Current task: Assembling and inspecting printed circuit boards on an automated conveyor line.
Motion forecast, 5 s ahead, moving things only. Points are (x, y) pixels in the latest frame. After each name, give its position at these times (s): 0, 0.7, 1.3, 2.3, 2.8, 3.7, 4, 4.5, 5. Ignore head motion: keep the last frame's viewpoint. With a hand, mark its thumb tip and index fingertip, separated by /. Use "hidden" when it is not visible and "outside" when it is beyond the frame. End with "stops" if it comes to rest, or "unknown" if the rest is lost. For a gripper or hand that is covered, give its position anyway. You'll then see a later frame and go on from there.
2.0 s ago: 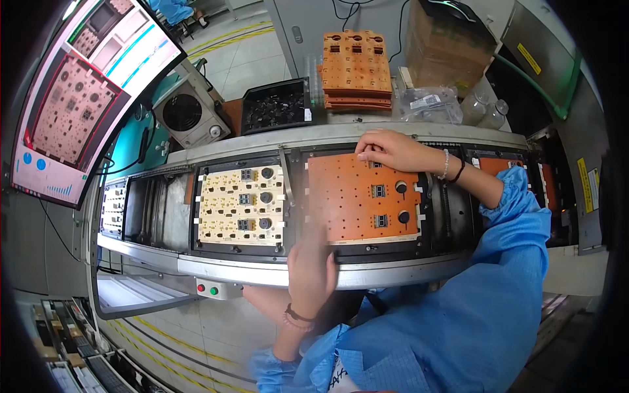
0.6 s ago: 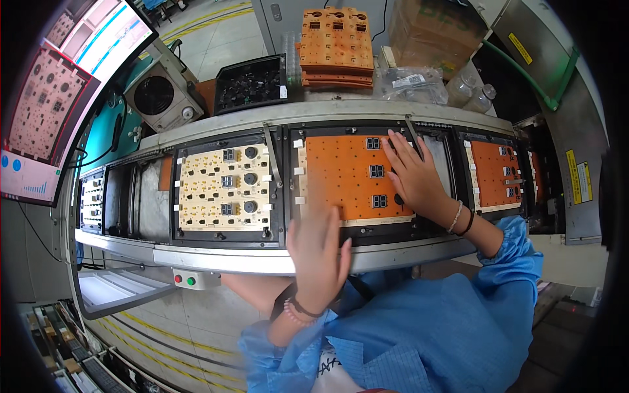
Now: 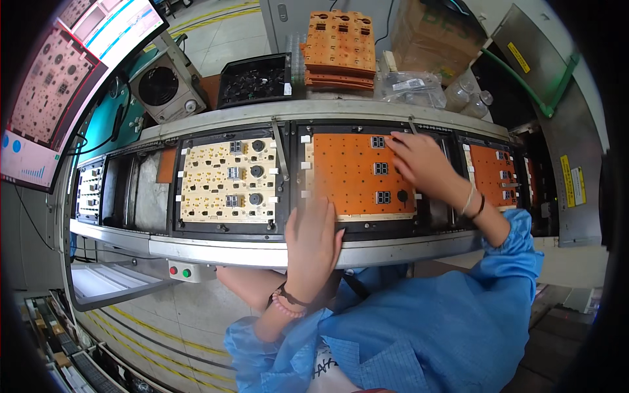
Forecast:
orange perforated cover plate: (362, 174) (312, 186) (274, 200) stops
small black electronic component: hidden hidden hidden hidden hidden hidden (239, 82) (222, 196) (260, 159)
left hand: (340, 235)/(332, 204) (342, 243)/(342, 215) (341, 247)/(359, 231) (299, 231)/(288, 200) (275, 228)/(270, 208) (267, 237)/(266, 217) (267, 239)/(266, 218) (229, 224)/(210, 206) (232, 233)/(227, 225)
right hand: (400, 164)/(391, 134) (361, 177)/(363, 172) (298, 117)/(276, 115) (256, 85)/(253, 80) (241, 82)/(245, 78) (237, 82)/(241, 80) (237, 82)/(238, 82) (230, 191)/(227, 191) (266, 165)/(268, 162)

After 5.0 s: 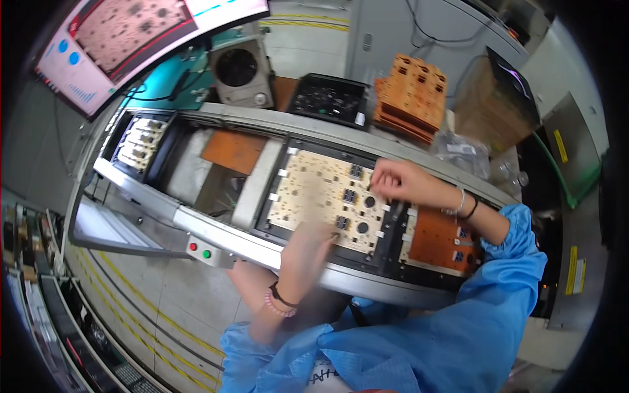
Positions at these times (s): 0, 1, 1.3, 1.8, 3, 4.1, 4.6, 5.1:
small black electronic component: (370, 187) (380, 179) (381, 180) (384, 182) hidden hidden hidden hidden
left hand: (330, 241)/(330, 234) (341, 253)/(344, 241) (342, 252)/(345, 242) (352, 255)/(353, 244) (356, 252)/(360, 233) (355, 250)/(355, 227) (352, 249)/(356, 226) (322, 201)/(325, 178)
right hand: (374, 194)/(374, 191) (389, 188)/(385, 186) (390, 189)/(386, 187) (397, 184)/(393, 178) (389, 210)/(387, 208) (391, 211)/(389, 208) (395, 213)/(390, 213) (420, 193)/(408, 183)

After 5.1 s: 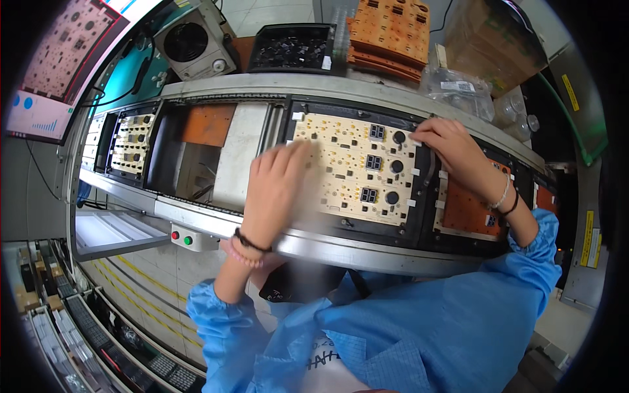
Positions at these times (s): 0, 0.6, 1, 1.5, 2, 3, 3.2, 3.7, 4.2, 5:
orange perforated cover plate: (390, 28) (390, 28) (390, 28) (390, 28) (390, 28) (410, 13) (413, 13) (419, 47) (351, 157) (358, 163)
left hand: (308, 173)/(307, 144) (312, 171)/(292, 129) (309, 184)/(292, 145) (299, 206)/(286, 163) (290, 211)/(275, 172) (266, 200)/(254, 179) (266, 199)/(260, 181) (271, 198)/(266, 180) (289, 207)/(278, 172) (296, 245)/(286, 182)
right hand: (434, 149)/(417, 137) (440, 174)/(417, 154) (438, 196)/(413, 174) (428, 210)/(393, 183) (409, 196)/(392, 163) (444, 19)/outside (442, 16)/outside (447, 18)/(442, 12) (356, 108)/(357, 101) (399, 135)/(371, 113)

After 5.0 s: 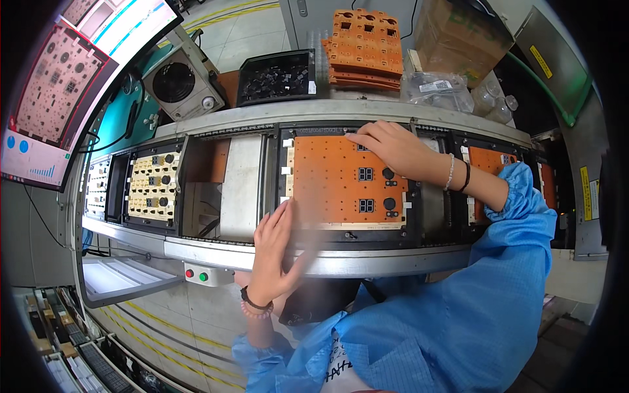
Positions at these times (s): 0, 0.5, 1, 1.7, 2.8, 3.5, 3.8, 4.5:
orange perforated cover plate: (347, 179) (350, 180) (351, 182) (336, 187) (382, 193) stops
small black electronic component: hidden hidden hidden hidden hidden (279, 74) (245, 68) (217, 214)
left hand: (308, 255)/(291, 204) (324, 251)/(302, 210) (329, 251)/(322, 215) (300, 237)/(288, 206) (257, 248)/(262, 233) (225, 223)/(230, 214) (224, 222)/(227, 214) (220, 222)/(204, 216)
right hand: (376, 149)/(350, 135) (382, 149)/(354, 130) (410, 118)/(409, 110) (354, 193)/(356, 186) (291, 82)/(285, 75) (276, 70)/(279, 68) (246, 67)/(242, 71) (220, 214)/(220, 215)

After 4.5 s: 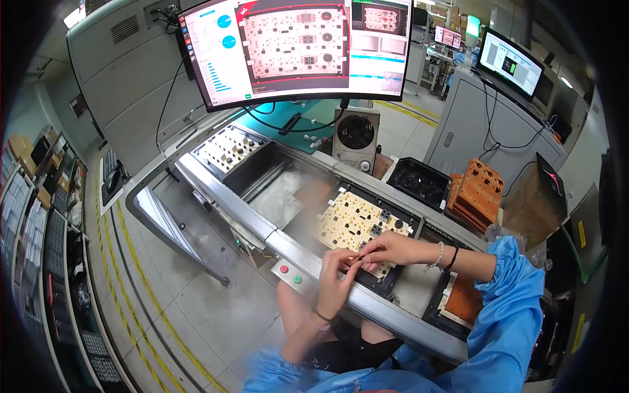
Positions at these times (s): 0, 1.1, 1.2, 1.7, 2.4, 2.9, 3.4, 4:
small black electronic component: (360, 257) (383, 222) (383, 222) (385, 236) (404, 231) hidden hidden hidden
left hand: (359, 264)/(353, 253) (356, 264)/(360, 255) (357, 264)/(360, 255) (361, 270)/(362, 263) (351, 270)/(353, 264) (349, 270)/(350, 263) (375, 281)/(378, 273) (383, 279)/(386, 271)
right hand: (364, 259)/(355, 259) (388, 220)/(379, 222) (389, 219)/(379, 222) (394, 230)/(387, 231) (407, 238)/(409, 232) (406, 240)/(408, 235) (426, 234)/(415, 229) (418, 232)/(409, 234)

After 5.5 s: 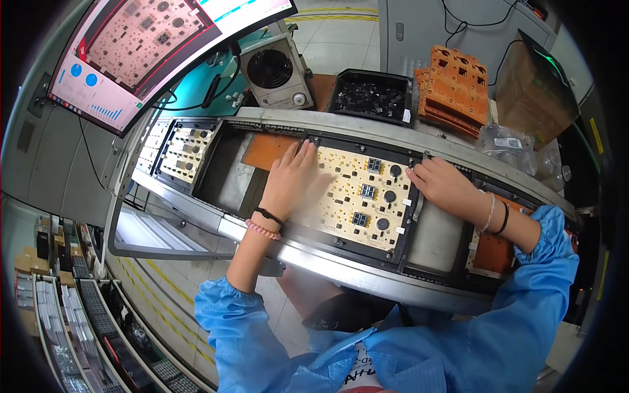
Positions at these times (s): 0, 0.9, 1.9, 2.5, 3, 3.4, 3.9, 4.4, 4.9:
orange perforated cover plate: (457, 82) (457, 82) (457, 82) (449, 73) (434, 86) (370, 187) (378, 194) (381, 196) (385, 198)
left hand: (323, 176)/(310, 143) (313, 223)/(302, 187) (386, 240)/(379, 214) (342, 207)/(318, 177) (328, 210)/(311, 182) (322, 221)/(313, 186) (323, 228)/(327, 203) (322, 234)/(335, 209) (328, 234)/(337, 207)
right hand: (426, 184)/(408, 172) (420, 238)/(405, 223) (416, 164)/(388, 149) (477, 83)/(452, 63) (471, 82)/(469, 74) (380, 140)/(384, 141) (408, 169)/(389, 149) (411, 177)/(392, 152) (429, 161)/(418, 142)

